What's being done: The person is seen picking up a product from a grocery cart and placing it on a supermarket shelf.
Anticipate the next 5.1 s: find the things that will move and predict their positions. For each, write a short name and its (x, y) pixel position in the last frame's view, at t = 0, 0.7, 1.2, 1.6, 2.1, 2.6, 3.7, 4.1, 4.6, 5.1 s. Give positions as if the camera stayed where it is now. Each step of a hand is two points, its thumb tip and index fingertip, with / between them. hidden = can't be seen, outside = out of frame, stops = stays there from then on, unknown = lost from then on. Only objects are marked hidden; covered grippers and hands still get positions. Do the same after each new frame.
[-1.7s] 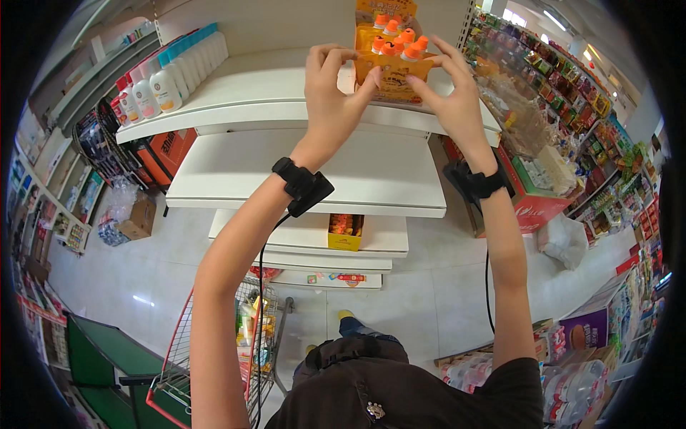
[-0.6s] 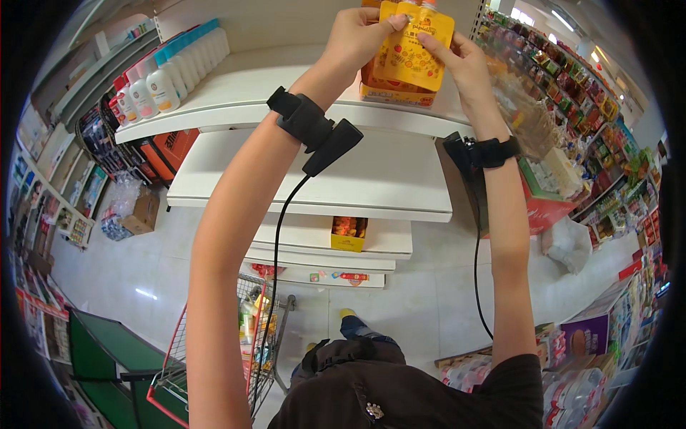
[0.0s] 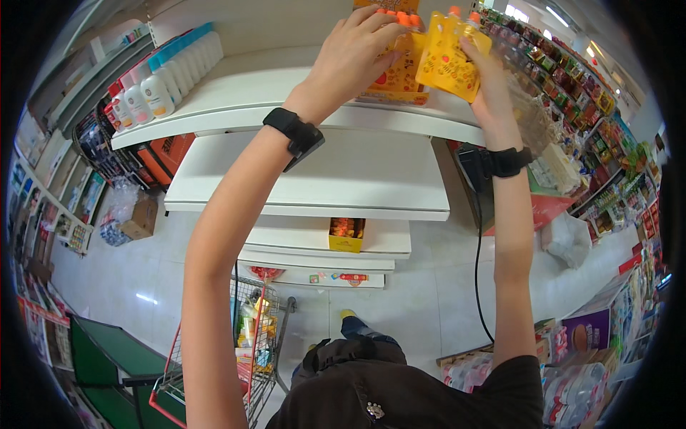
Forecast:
bunch of yellow spouted pouches: (452, 57) (437, 45) (446, 44) (471, 141) (351, 290) (372, 265) (305, 327) (305, 327) (312, 323) (311, 331)
left hand: (401, 48)/(407, 27) (390, 22)/(400, 18) (395, 27)/(400, 19) (400, 162)/(385, 116) (351, 304)/(349, 289) (360, 239)/(360, 240) (308, 327)/(310, 320) (309, 327)/(312, 321) (317, 324)/(319, 318) (316, 332)/(318, 325)
right hand: (469, 41)/(460, 36) (441, 29)/(435, 29) (450, 23)/(441, 16) (490, 131)/(483, 109) (354, 293)/(351, 280) (377, 254)/(374, 252) (366, 232)/(371, 222) (364, 217)/(364, 210) (368, 200)/(370, 190) (366, 194)/(368, 185)

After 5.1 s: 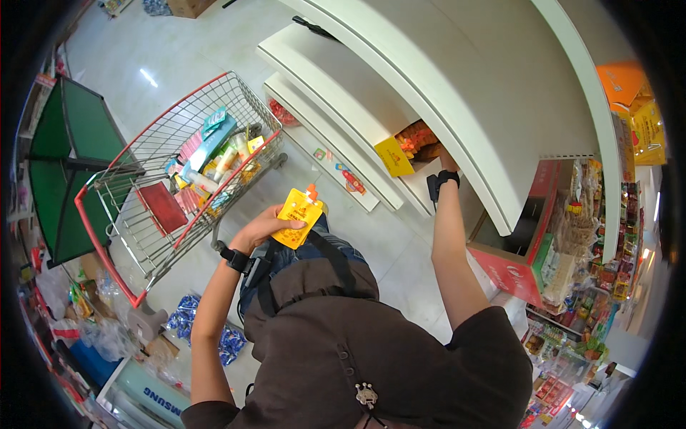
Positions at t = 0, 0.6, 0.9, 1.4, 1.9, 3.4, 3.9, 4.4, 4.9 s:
bunch of yellow spouted pouches: (297, 218) (306, 211) (334, 212) (414, 184) (455, 155) hidden hidden hidden hidden
left hand: (303, 225)/(307, 216) (312, 217)/(315, 208) (343, 213)/(344, 205) (360, 205)/(356, 196) (332, 208)/(330, 211) (326, 206)/(325, 210) (322, 203)/(322, 208) stops
right hand: (445, 133)/(453, 129) (452, 141)/(449, 142) (388, 185)/(381, 185) (430, 175)/(427, 178) (475, 156)/(480, 150) (448, 134)/(453, 128) (444, 131)/(451, 127) (428, 153)/(452, 140) (426, 153)/(445, 138)

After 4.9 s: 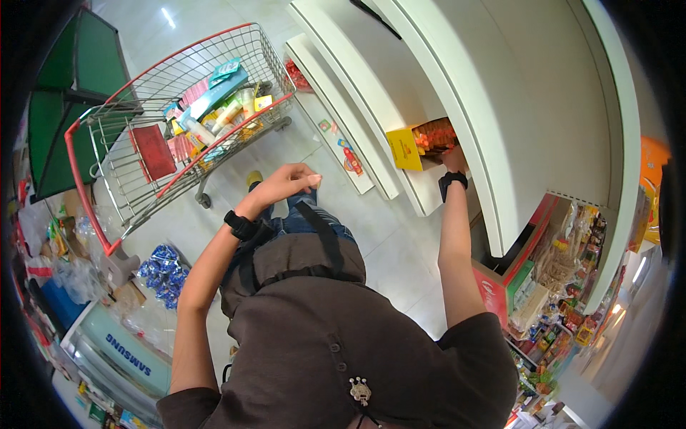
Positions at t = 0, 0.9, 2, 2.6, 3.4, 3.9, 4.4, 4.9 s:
small yellow product box: hidden hidden (255, 107) (255, 107) (265, 90) (263, 82) (262, 76) (262, 76)
left hand: (319, 177)/(316, 183) (316, 169)/(314, 177) (291, 172)/(291, 181) (180, 152)/(181, 155) (208, 175)/(211, 174) (212, 183)/(215, 182) (209, 174)/(211, 179) (211, 188)/(211, 187)
right hand: (434, 153)/(457, 143) (414, 162)/(412, 158) (427, 144)/(429, 143) (402, 155)/(400, 167) (264, 95)/(272, 96) (273, 85)/(275, 89) (258, 131)/(263, 133) (253, 141)/(254, 141)

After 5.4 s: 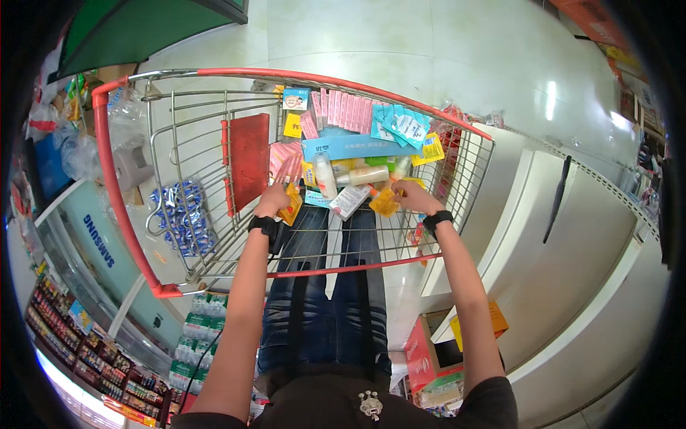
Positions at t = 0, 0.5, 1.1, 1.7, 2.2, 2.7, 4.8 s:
yellow spouted pouch: (289, 204) (324, 178) (343, 183) (368, 212) (363, 286) (365, 336) (185, 232)
yellow spouted pouch: (385, 201) (382, 182) (389, 182) (391, 200) (367, 284) (369, 335) (183, 231)
left hand: (285, 198)/(281, 194) (314, 192)/(305, 194) (325, 190)/(329, 181) (345, 206)/(350, 194) (339, 275)/(348, 267) (355, 337)/(355, 324) (181, 233)/(196, 230)
right hand: (394, 200)/(397, 194) (380, 173)/(376, 173) (395, 160)/(367, 161) (382, 198)/(366, 180) (395, 286)/(367, 253) (380, 339)/(368, 315) (305, 99)/(315, 93)

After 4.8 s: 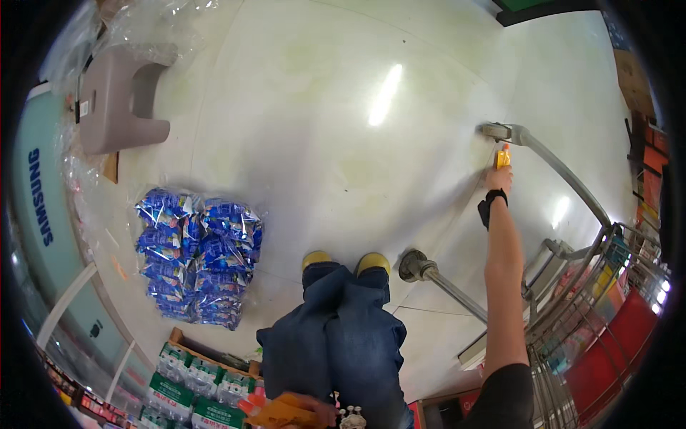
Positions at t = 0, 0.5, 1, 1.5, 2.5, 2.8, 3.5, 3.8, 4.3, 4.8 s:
yellow spouted pouch: (287, 412) outside hidden hidden outside outside hidden hidden hidden hidden
yellow spouted pouch: (281, 409) outside hidden hidden hidden hidden hidden hidden hidden hidden
yellow spouted pouch: (503, 158) (442, 252) hidden hidden outside outside hidden hidden hidden hidden
left hand: outside/(316, 402) outside/(302, 415) unknown
right hand: (491, 168)/(505, 168) (448, 258)/(440, 251) unknown

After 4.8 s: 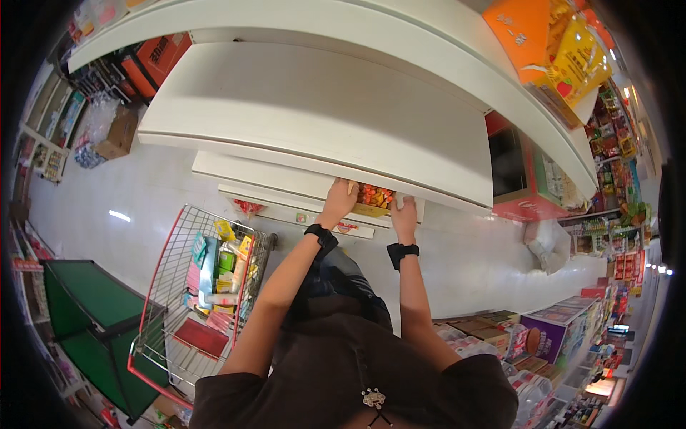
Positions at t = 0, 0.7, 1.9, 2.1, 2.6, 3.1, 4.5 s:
yellow-orange Pipidog carton of pouches: (373, 199) (380, 204) (566, 270) (595, 249) (625, 181) (591, 115) (597, 122)
left hand: (360, 186)/(353, 182) (371, 214)/(365, 205) (499, 298)/(535, 268) (527, 310)/(577, 265) (576, 254)/(622, 183) (579, 162)/(600, 119) (576, 203)/(592, 158)
right hand: (394, 196)/(407, 194) (391, 207)/(383, 203) (580, 342)/(577, 311) (606, 323)/(600, 293) (659, 249)/(637, 222) (637, 151)/(611, 150) (603, 189)/(603, 164)

